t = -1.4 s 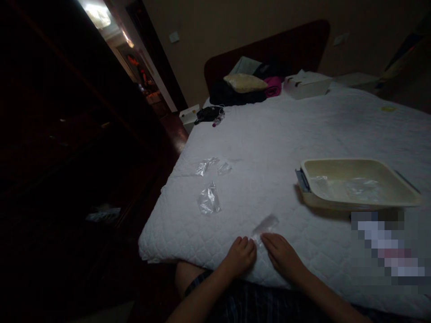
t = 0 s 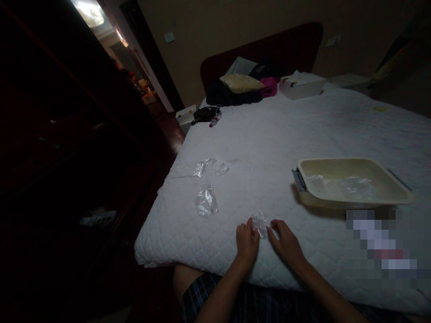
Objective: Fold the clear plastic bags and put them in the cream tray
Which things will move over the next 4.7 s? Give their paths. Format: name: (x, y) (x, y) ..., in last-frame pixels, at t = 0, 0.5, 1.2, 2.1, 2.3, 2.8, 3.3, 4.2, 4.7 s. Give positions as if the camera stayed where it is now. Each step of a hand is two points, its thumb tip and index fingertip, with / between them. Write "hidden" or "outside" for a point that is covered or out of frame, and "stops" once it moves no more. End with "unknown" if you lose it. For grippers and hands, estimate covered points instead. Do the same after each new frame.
clear plastic bag: (261, 224) (261, 223) (264, 223) (343, 183) (326, 182) (312, 185) (319, 185) stops
clear plastic bag: (207, 201) (207, 201) (207, 201) (207, 201) (207, 201) (207, 201) (206, 198) (262, 229) (271, 238)
left hand: (256, 230)/(252, 218) (252, 233)/(255, 221) (261, 226)/(257, 215) (283, 222)/(281, 219) (277, 225)/(279, 227) (279, 226)/(281, 228) (219, 211)/(219, 206) (234, 212)/(248, 217) (251, 216)/(243, 217)
right hand: (269, 230)/(269, 224) (274, 238)/(262, 230) (272, 220)/(269, 217) (350, 180)/(350, 176) (331, 179)/(332, 175) (318, 186)/(312, 186) (294, 194)/(289, 189) (270, 218)/(265, 205) (284, 229)/(279, 217)

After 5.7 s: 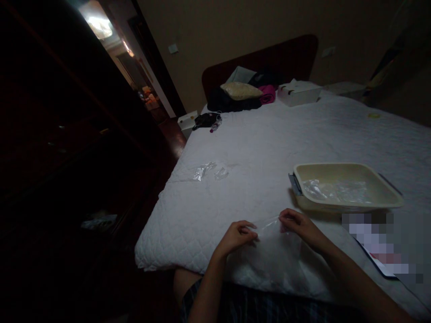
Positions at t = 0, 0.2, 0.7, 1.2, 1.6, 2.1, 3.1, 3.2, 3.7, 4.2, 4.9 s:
clear plastic bag: (271, 251) (277, 243) (267, 232) (261, 223) (264, 227) (269, 225) (270, 221) (270, 220) (268, 219) (270, 218) (271, 218)
left hand: (259, 234)/(257, 229) (251, 225)/(249, 226) (242, 209)/(240, 212) (238, 215)/(238, 205) (243, 224)/(239, 210) (248, 239)/(253, 231) (256, 250)/(258, 238) (256, 250)/(260, 240) (263, 255)/(263, 243) (263, 249)/(268, 242) (264, 250)/(267, 243)
right hand: (280, 218)/(280, 223) (282, 211)/(281, 211) (263, 197)/(266, 199) (254, 218)/(251, 205) (265, 210)/(263, 200) (275, 242)/(268, 237) (269, 243)/(264, 241) (269, 238)/(265, 234) (274, 234)/(269, 229) (284, 249)/(273, 243) (278, 245)/(273, 240)

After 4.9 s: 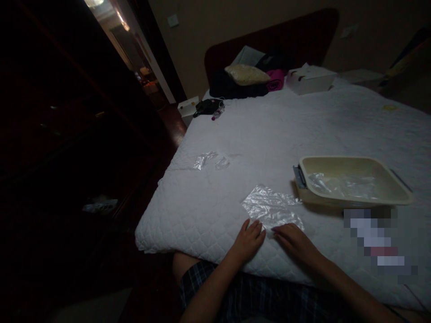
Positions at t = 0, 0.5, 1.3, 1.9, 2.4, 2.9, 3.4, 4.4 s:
left hand: (262, 240)/(266, 233) (265, 241)/(269, 231) (271, 244)/(274, 233) (271, 242)/(274, 234) (272, 244)/(275, 233) (272, 244)/(277, 232) (277, 246)/(279, 233) (276, 242)/(278, 230)
right hand: (277, 235)/(272, 231) (271, 226)/(272, 224) (294, 236)/(284, 231) (279, 223)/(278, 217) (287, 222)/(283, 218) (298, 226)/(290, 221) (290, 222)/(287, 217) (302, 214)/(311, 208)

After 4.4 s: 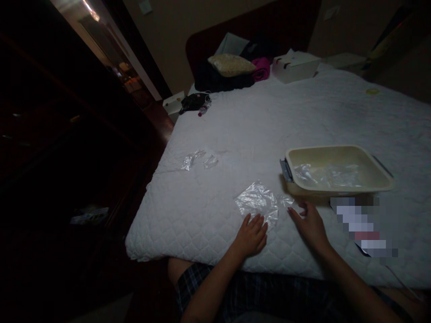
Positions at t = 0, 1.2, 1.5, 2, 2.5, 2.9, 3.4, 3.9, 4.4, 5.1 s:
clear plastic bag: (261, 203) (259, 207) (257, 208) (259, 211) (259, 214) (259, 214) (260, 216) (259, 217) (266, 227) (266, 231)
left hand: (266, 239)/(268, 226) (242, 215)/(245, 213) (237, 210)/(238, 212) (238, 209)/(239, 205) (238, 210)/(240, 207) (241, 209)/(238, 214) (245, 215)/(239, 211) (242, 216)/(240, 210) (244, 226)/(245, 228) (243, 244)/(246, 234)
right hand: (291, 208)/(299, 201) (282, 196)/(278, 193) (268, 189)/(266, 188) (267, 191)/(264, 190) (266, 190)/(265, 188) (267, 193)/(269, 189) (273, 207)/(274, 198) (273, 207)/(274, 200) (287, 220)/(274, 203) (259, 255)/(254, 233)

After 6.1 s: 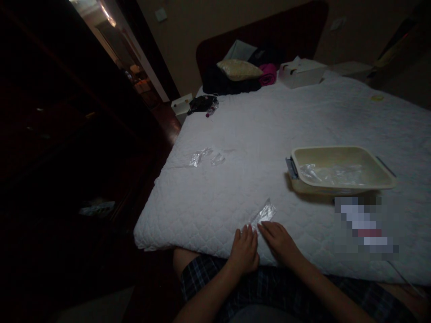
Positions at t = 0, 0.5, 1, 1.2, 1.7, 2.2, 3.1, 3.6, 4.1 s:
clear plastic bag: (261, 218) (261, 229) (260, 227) (258, 214) (257, 212) (254, 209) (258, 215) (270, 215) (323, 161)
left hand: (260, 255)/(258, 233) (253, 237)/(258, 232) (255, 233)/(258, 227) (254, 227)/(255, 219) (252, 214)/(249, 207) (252, 214)/(249, 206) (255, 217)/(253, 206) (270, 214)/(266, 213) (258, 203)/(258, 205)
right hand: (270, 236)/(259, 227) (279, 240)/(261, 232) (272, 236)/(264, 227) (269, 227)/(265, 223) (265, 214)/(266, 209) (266, 219)/(256, 211) (267, 214)/(260, 211) (276, 207)/(275, 206) (331, 160)/(336, 157)

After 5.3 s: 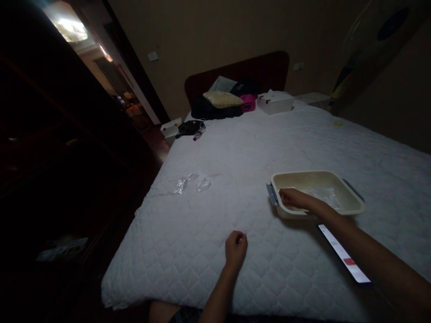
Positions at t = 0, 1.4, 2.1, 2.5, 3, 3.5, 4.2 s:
clear plastic bag: (281, 196) (289, 198) stops
clear plastic bag: (203, 184) (208, 191) (236, 250) (243, 249) (244, 263) (241, 270) (241, 265)
left hand: (243, 235)/(244, 238) (205, 198)/(208, 198) (229, 253)/(227, 252) (229, 248)/(229, 247) (220, 242)/(223, 251) (218, 244)/(221, 252) (217, 242)/(224, 247)
right hand: (281, 197)/(281, 196) (230, 234)/(226, 226) (243, 245)/(243, 241) (254, 238)/(253, 238) (259, 236)/(257, 233) (251, 241)/(254, 246) (265, 236)/(266, 233)

